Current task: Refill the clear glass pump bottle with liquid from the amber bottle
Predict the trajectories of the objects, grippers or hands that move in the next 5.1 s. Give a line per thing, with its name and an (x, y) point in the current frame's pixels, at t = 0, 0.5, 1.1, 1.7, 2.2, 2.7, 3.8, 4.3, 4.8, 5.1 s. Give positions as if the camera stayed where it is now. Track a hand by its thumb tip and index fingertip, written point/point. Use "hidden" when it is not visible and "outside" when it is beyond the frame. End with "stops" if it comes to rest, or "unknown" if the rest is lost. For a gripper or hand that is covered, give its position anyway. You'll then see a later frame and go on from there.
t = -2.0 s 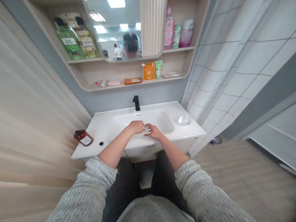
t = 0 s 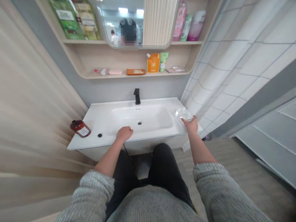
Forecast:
amber bottle: (81, 129) (81, 129) (81, 129) (81, 129) (81, 129) (81, 129) (138, 139) (143, 146) stops
black bottle cap: (100, 135) (100, 135) (100, 135) hidden hidden (70, 124) (135, 133) (136, 143) stops
left hand: (132, 130)/(131, 132) (131, 130)/(131, 131) (131, 128)/(132, 130) (102, 134)/(100, 131) unknown
right hand: (182, 119)/(194, 117) (147, 128)/(147, 127) (148, 129)/(148, 128) (148, 128)/(148, 128) (148, 127)/(148, 128) (148, 127)/(149, 128) (135, 149)/(137, 129) (143, 154)/(140, 137) stops

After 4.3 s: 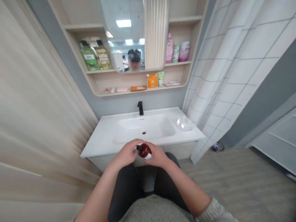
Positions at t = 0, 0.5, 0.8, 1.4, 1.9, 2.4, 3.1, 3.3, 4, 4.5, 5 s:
amber bottle: (145, 151) (145, 151) (145, 150) (141, 147) (100, 131) (101, 133) (100, 133) (100, 133) (100, 133) (99, 132) (141, 143)
black bottle cap: (138, 148) (138, 147) (138, 147) (132, 146) (93, 126) (95, 127) (95, 127) (95, 127) (95, 127) (95, 127) (137, 138)
left hand: (138, 150)/(145, 143) (140, 149)/(141, 147) (140, 148)/(141, 147) (135, 144)/(132, 148) (96, 126)/(95, 126) (98, 126)/(94, 123) (129, 139)/(127, 144) (129, 139)/(127, 144) (126, 138)/(126, 137) (103, 130)/(95, 128) (140, 140)/(139, 134)
right hand: (146, 159)/(142, 143) (145, 159)/(142, 143) (145, 159)/(142, 142) (142, 156)/(141, 139) (157, 135)/(157, 133) (157, 136)/(158, 135) (158, 135)/(158, 134) (170, 123)/(172, 120) (178, 121)/(184, 115) (156, 136)/(155, 134) (140, 153)/(139, 133)

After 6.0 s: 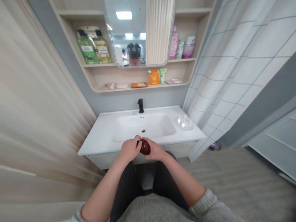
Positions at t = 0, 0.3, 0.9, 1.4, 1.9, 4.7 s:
amber bottle: (145, 147) (145, 148) (157, 132) (158, 127) (174, 126) (187, 126)
black bottle cap: (139, 142) (139, 143) (111, 135) (100, 134) stops
clear glass pump bottle: (182, 120) (182, 120) (182, 120) (182, 120) (182, 120) (176, 115)
left hand: (140, 141)/(140, 140) (141, 142)/(141, 142) (113, 135)/(110, 136) (102, 134)/(100, 132) stops
right hand: (146, 157)/(139, 140) (146, 157)/(140, 140) (153, 137)/(158, 125) (153, 131)/(160, 123) (167, 130)/(175, 123) (175, 111)/(175, 109)

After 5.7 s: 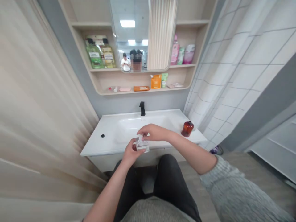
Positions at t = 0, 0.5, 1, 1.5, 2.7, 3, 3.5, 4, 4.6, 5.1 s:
clear glass pump bottle: (142, 146) (145, 146) (147, 152) (146, 155) (145, 154) (145, 153) stops
white pump head with tube: (140, 137) (144, 141) (145, 146) (144, 148) (144, 147) (144, 147) (145, 145) (142, 144) stops
left hand: (146, 149)/(140, 140) (142, 148)/(141, 137) (145, 148)/(147, 141) (149, 151)/(147, 144) (145, 151)/(143, 138) (147, 152)/(144, 139) (145, 149)/(143, 137) (144, 147)/(143, 139) (142, 144)/(141, 138) (142, 145)/(142, 139)
right hand: (143, 141)/(138, 136) (144, 156)/(145, 142) (147, 160)/(146, 145) (142, 163)/(143, 147) (142, 163)/(144, 147) (142, 162)/(143, 146) (143, 160)/(145, 146) stops

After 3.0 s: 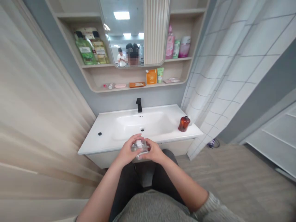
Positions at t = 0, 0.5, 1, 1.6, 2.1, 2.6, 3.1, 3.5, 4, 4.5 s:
clear glass pump bottle: (142, 149) (143, 148) (143, 149) (142, 148) (142, 147) (142, 146) (143, 145) (145, 143) (140, 141) (135, 142)
white pump head with tube: (139, 144) (140, 142) (137, 141) (135, 139) (135, 140) (124, 137) (98, 140) stops
left hand: (142, 148)/(140, 136) (141, 146)/(139, 134) (140, 143)/(139, 136) (137, 141)/(137, 135) (137, 142)/(138, 136) (127, 139)/(122, 136) (101, 141)/(97, 141) (100, 140)/(96, 138) (139, 149)/(137, 135) (139, 147)/(134, 137)
right hand: (139, 158)/(140, 143) (139, 157)/(141, 142) (139, 157)/(142, 143) (139, 157)/(141, 144) (139, 156)/(142, 143) (139, 155)/(142, 142) (140, 153)/(143, 141) (142, 150)/(145, 139) (139, 148)/(140, 136) (161, 134)/(162, 130)

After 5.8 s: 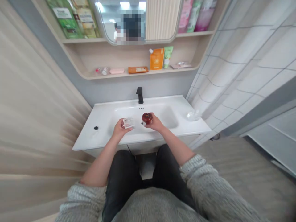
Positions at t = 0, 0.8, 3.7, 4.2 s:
right hand: (146, 126)/(147, 115) (145, 128)/(143, 119) stops

